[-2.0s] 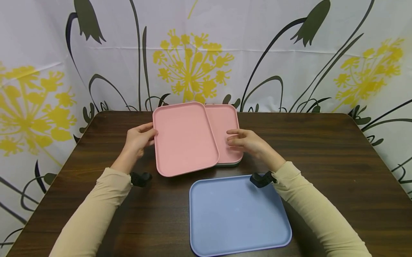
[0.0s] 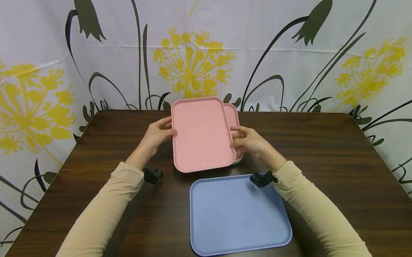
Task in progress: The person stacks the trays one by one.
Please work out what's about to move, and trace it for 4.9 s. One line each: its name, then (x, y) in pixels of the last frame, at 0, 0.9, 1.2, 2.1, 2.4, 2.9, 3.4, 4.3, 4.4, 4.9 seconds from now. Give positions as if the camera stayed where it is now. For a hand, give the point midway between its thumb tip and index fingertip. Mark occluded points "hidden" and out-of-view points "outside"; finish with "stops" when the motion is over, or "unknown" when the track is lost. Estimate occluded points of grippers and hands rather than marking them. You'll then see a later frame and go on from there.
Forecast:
pink rectangular tray: (203, 133) (210, 127) (211, 127) (213, 127) (214, 128) stops
left hand: (168, 124) (176, 129) (177, 130) (179, 130) (181, 131) (181, 132) (181, 133) (182, 133) (182, 133) (178, 133)
right hand: (222, 136) (228, 132) (229, 132) (230, 133) stops

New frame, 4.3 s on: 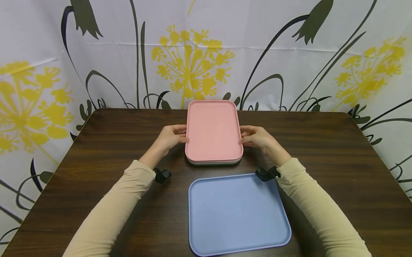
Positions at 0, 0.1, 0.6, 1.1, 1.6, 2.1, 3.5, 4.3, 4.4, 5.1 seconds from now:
left hand: (181, 132) (181, 132) (176, 132) (175, 137) (177, 146) (178, 158) (190, 181) (189, 178) (189, 178) (187, 174)

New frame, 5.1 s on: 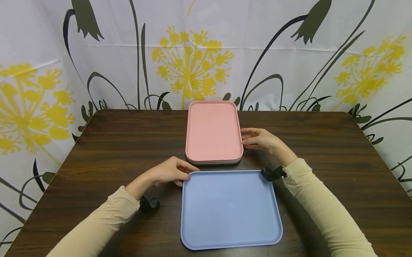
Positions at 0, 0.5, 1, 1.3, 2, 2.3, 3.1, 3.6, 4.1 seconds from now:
blue rectangular tray: (230, 208) (227, 203) (223, 185) (217, 174) (210, 154) (208, 147) (210, 138) (213, 137) (215, 136)
left hand: (187, 174) (184, 170) (175, 159) (170, 152) (162, 143) (160, 140) (163, 137) (167, 138) (169, 138)
right hand: (233, 137) (238, 132) (242, 132) (241, 133) (240, 133) (241, 134) (243, 129) (245, 124) (246, 121)

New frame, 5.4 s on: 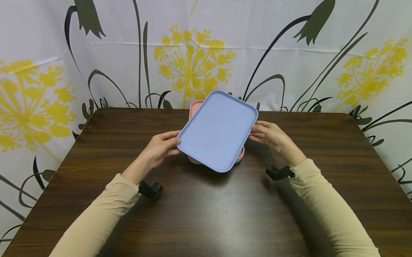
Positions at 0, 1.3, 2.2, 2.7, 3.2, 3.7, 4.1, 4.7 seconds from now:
left hand: (174, 136) (181, 137) (181, 135) (180, 130) (182, 134) (182, 134) (181, 131) (182, 129)
right hand: (243, 125) (241, 123) (242, 123) (240, 125) (238, 126) (237, 122) (234, 124) (234, 126)

